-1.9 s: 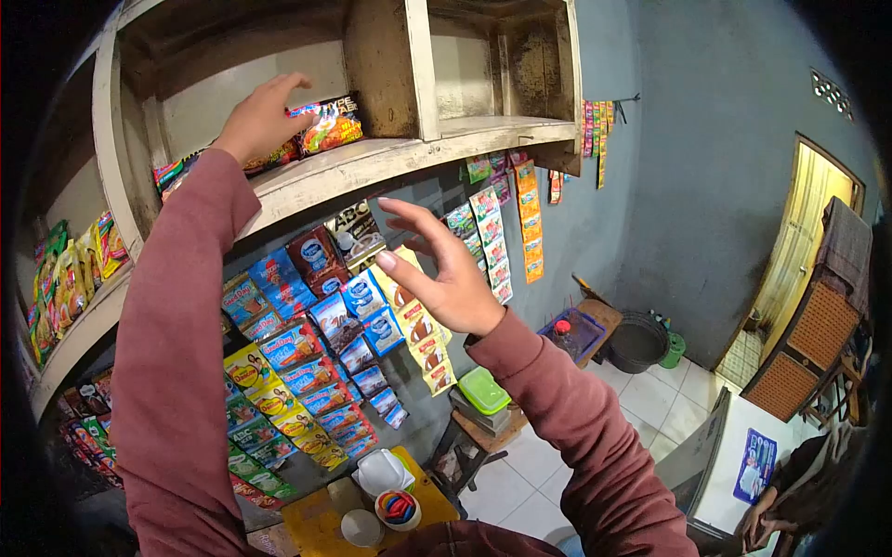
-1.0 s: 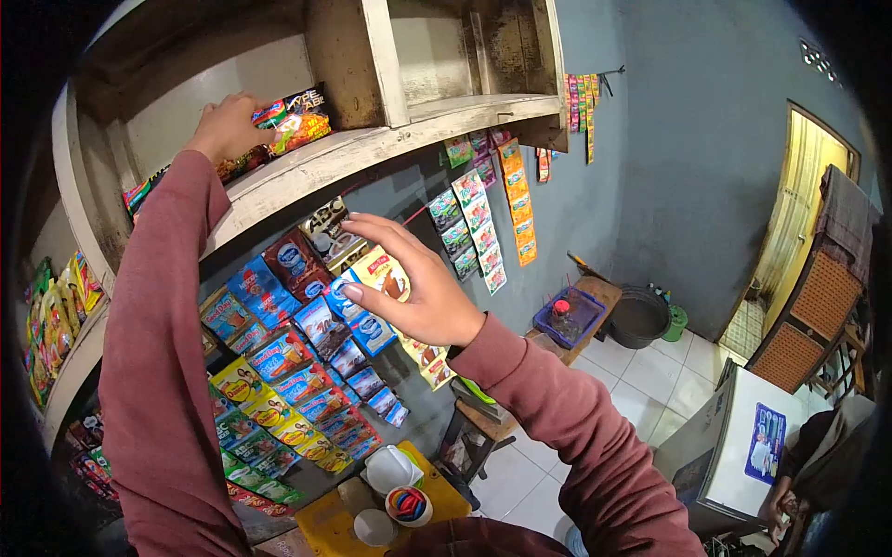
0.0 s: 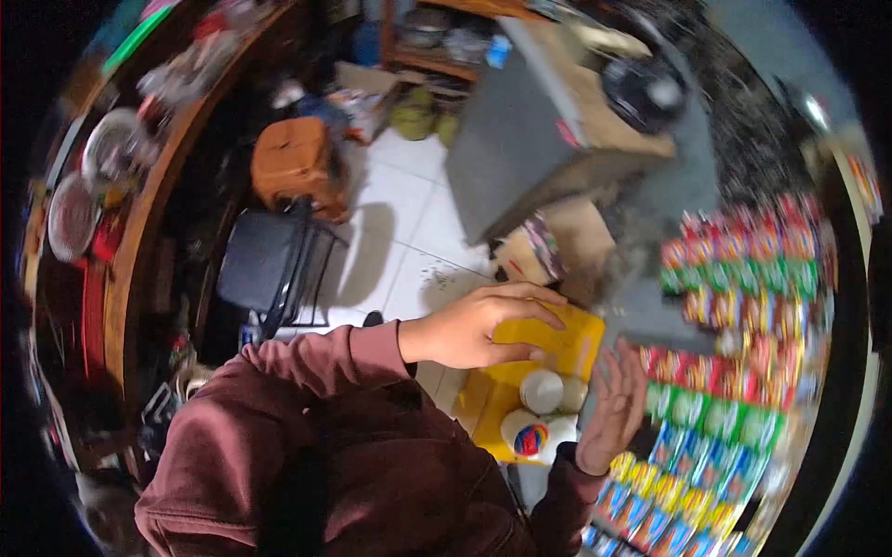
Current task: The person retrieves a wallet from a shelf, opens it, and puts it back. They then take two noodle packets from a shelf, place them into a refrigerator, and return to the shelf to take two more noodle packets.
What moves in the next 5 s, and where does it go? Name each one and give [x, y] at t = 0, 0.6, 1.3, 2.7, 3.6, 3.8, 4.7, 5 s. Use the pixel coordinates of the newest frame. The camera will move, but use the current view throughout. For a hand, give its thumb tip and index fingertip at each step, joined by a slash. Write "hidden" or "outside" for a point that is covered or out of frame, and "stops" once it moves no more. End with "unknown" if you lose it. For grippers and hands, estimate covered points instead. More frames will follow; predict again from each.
left hand: [535, 355]/[558, 327] [301, 184]/[302, 170] [229, 196]/[219, 191] [210, 181]/[198, 183] [225, 201]/[219, 200] [222, 190]/[217, 188] [207, 188]/[203, 186] [203, 196]/[198, 196]
right hand: [623, 396]/[632, 350] [356, 157]/[360, 153] [300, 166]/[297, 164] [283, 167]/[284, 169] [285, 169]/[288, 172] [284, 168]/[287, 170] [270, 175]/[271, 173] [244, 182]/[243, 177]

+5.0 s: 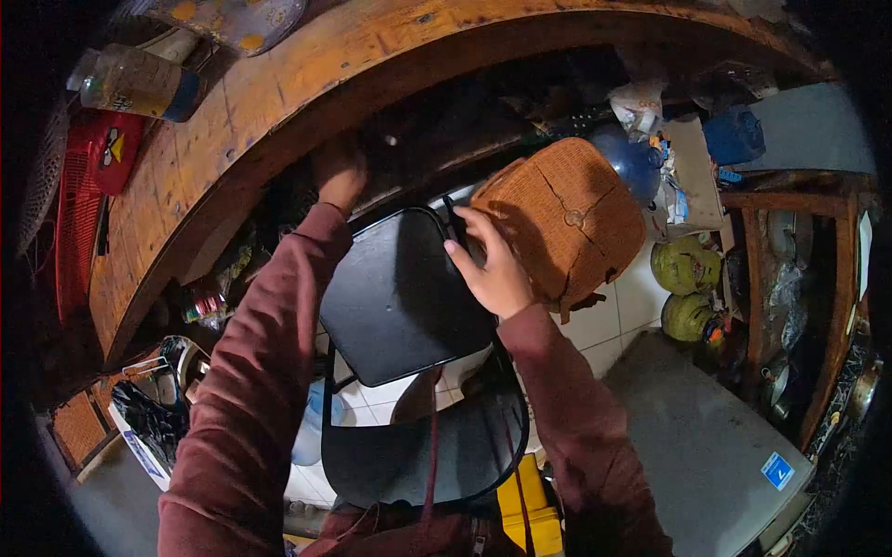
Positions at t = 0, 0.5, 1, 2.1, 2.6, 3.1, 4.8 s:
maroon wallet: hidden [436, 130] [509, 285] outside outside outside hidden
left hand: [356, 130]/[349, 116] [372, 138]/[372, 129] [478, 277]/[485, 254] outside outside outside outside
right hand: [452, 245]/[459, 214] [432, 186]/[464, 142] [493, 298]/[513, 262] outside outside outside [240, 548]/[229, 548]

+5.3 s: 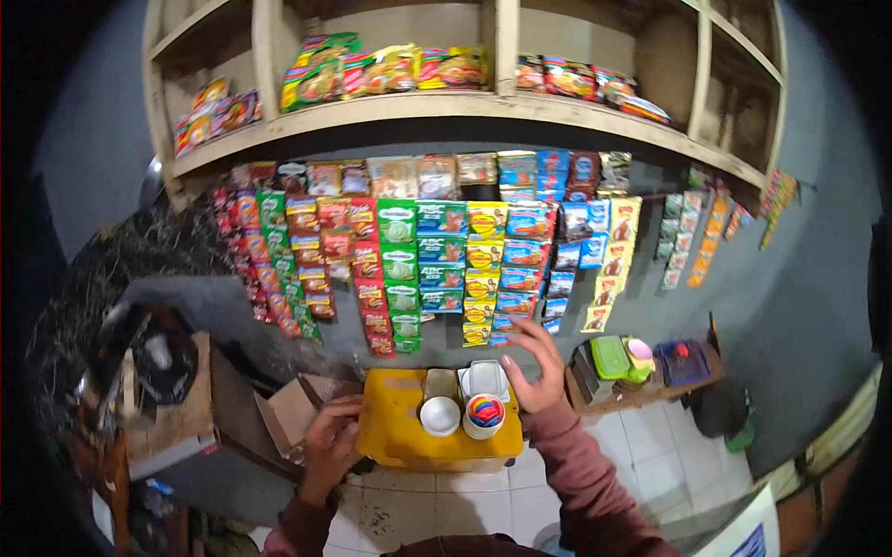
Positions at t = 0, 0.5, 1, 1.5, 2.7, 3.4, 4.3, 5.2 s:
red Hype Abis noodle packet: [569, 78] [569, 78] [569, 78] [568, 79] [591, 45] [434, 387] [322, 522] outside
black Indomie noodle packet: [637, 104] [637, 104] [638, 103] [632, 94] [635, 80] [540, 333] [355, 471] [219, 502]
left hand: [364, 426]/[364, 409] [476, 281]/[472, 253] [609, 87]/[610, 70] [569, 70]/[570, 48] [585, 58]/[590, 34] [456, 391]/[420, 380] [320, 526]/[306, 523] outside
right hand: [512, 357]/[517, 337] [616, 196]/[617, 177] [650, 108]/[649, 92] [642, 101]/[636, 93] [648, 98]/[647, 85] [552, 331]/[556, 314] [354, 469]/[349, 455] [212, 498]/[209, 488]

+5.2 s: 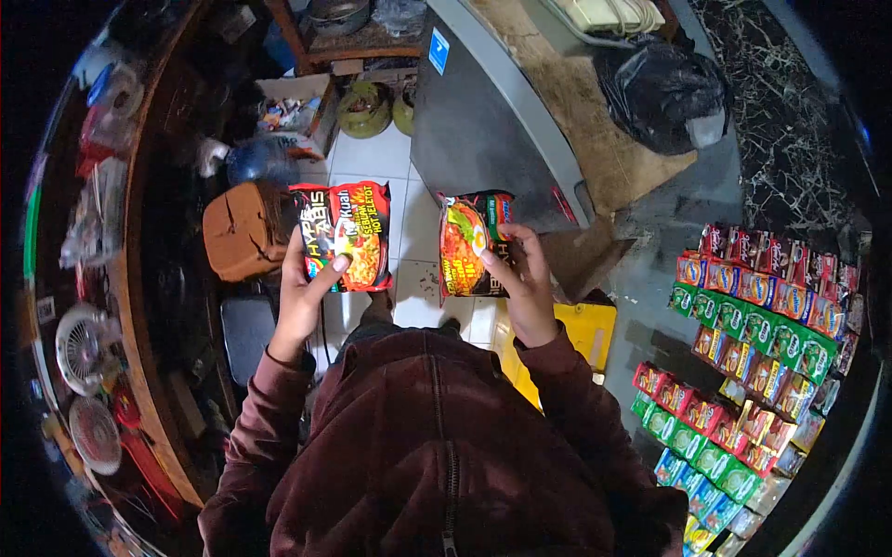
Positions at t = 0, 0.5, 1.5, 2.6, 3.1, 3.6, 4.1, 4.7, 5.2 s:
red Hype Abis noodle packet: [343, 237] [326, 69] outside outside outside outside [382, 6] [421, 67] [429, 93]
black Indomie noodle packet: [475, 244] [458, 108] [472, 17] [481, 28] [475, 34] [412, 79] [379, 157] [398, 247] [421, 252]
gray refrigerator door: [474, 146] [474, 146] [474, 146] [474, 146] [489, 184] [457, 221] [440, 270] [469, 290] [472, 300]
left hand: [344, 256]/[330, 219] [321, 91]/[325, 71] outside outside/[442, 2] outside/[437, 11] [367, 1]/[386, 17] [375, 18]/[396, 35] [427, 62]/[445, 83] [411, 95]/[448, 104]
right hand: [488, 255]/[501, 228] [468, 113]/[509, 88] [482, 17]/[507, 18] [503, 28]/[514, 32] [497, 31]/[509, 38] [434, 74]/[448, 79] [396, 156]/[423, 157] [403, 260]/[440, 254] [425, 268]/[465, 268]

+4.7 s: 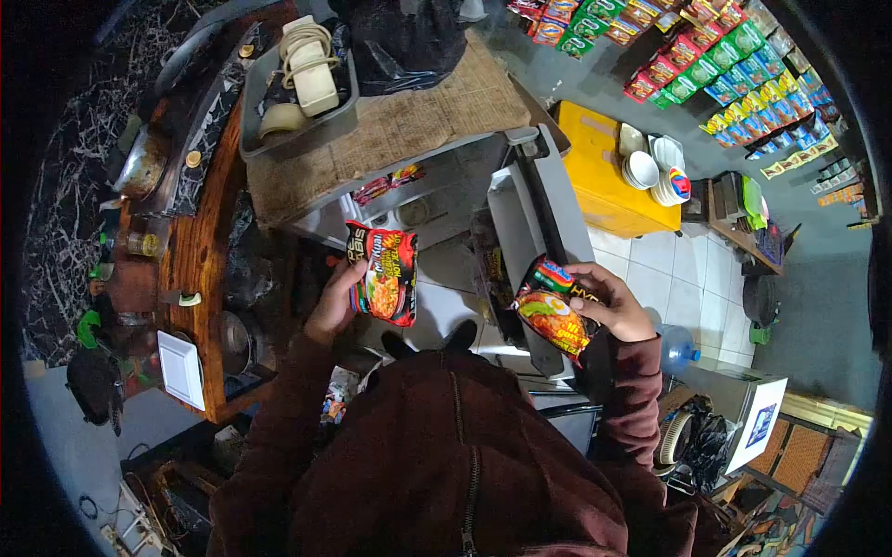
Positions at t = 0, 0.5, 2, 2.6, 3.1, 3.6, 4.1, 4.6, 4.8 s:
red Hype Abis noodle packet: [383, 273] [418, 268] [430, 227] [410, 153] [412, 154] [422, 154] [416, 166] hidden hidden
black Indomie noodle packet: [556, 308] [559, 289] [480, 274] [453, 251] [455, 232] [454, 234] [456, 243] [432, 181] [413, 154]
gray refrigerator door: [555, 244] [572, 241] [584, 254] stops
left hand: [366, 265]/[384, 248] [409, 283]/[410, 247] [424, 245]/[429, 211] [405, 166]/[403, 138] [409, 168]/[405, 142] [429, 164]/[418, 141] [447, 256]/[463, 227] [434, 195]/[430, 168] [420, 166]/[403, 145]
right hand: [570, 305]/[562, 274] [575, 288]/[573, 254] [485, 285]/[493, 263] [459, 257]/[462, 239] [458, 236]/[460, 218] [458, 237]/[459, 221] [458, 236]/[462, 221] [469, 231]/[477, 215] [472, 232]/[479, 217]

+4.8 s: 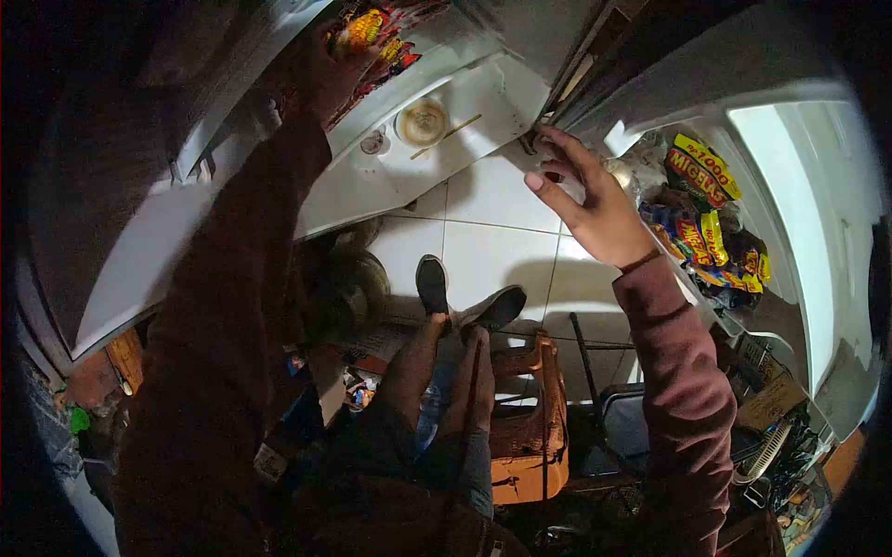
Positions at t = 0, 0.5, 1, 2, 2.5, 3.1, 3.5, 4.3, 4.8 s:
left hand: [383, 47]/[340, 22] [367, 45]/[347, 19] [369, 49]/[346, 20] [500, 387]/[480, 287] unknown
right hand: [532, 181]/[543, 134] [530, 199]/[537, 154] [513, 195]/[517, 151] [703, 397]/[681, 281] unknown

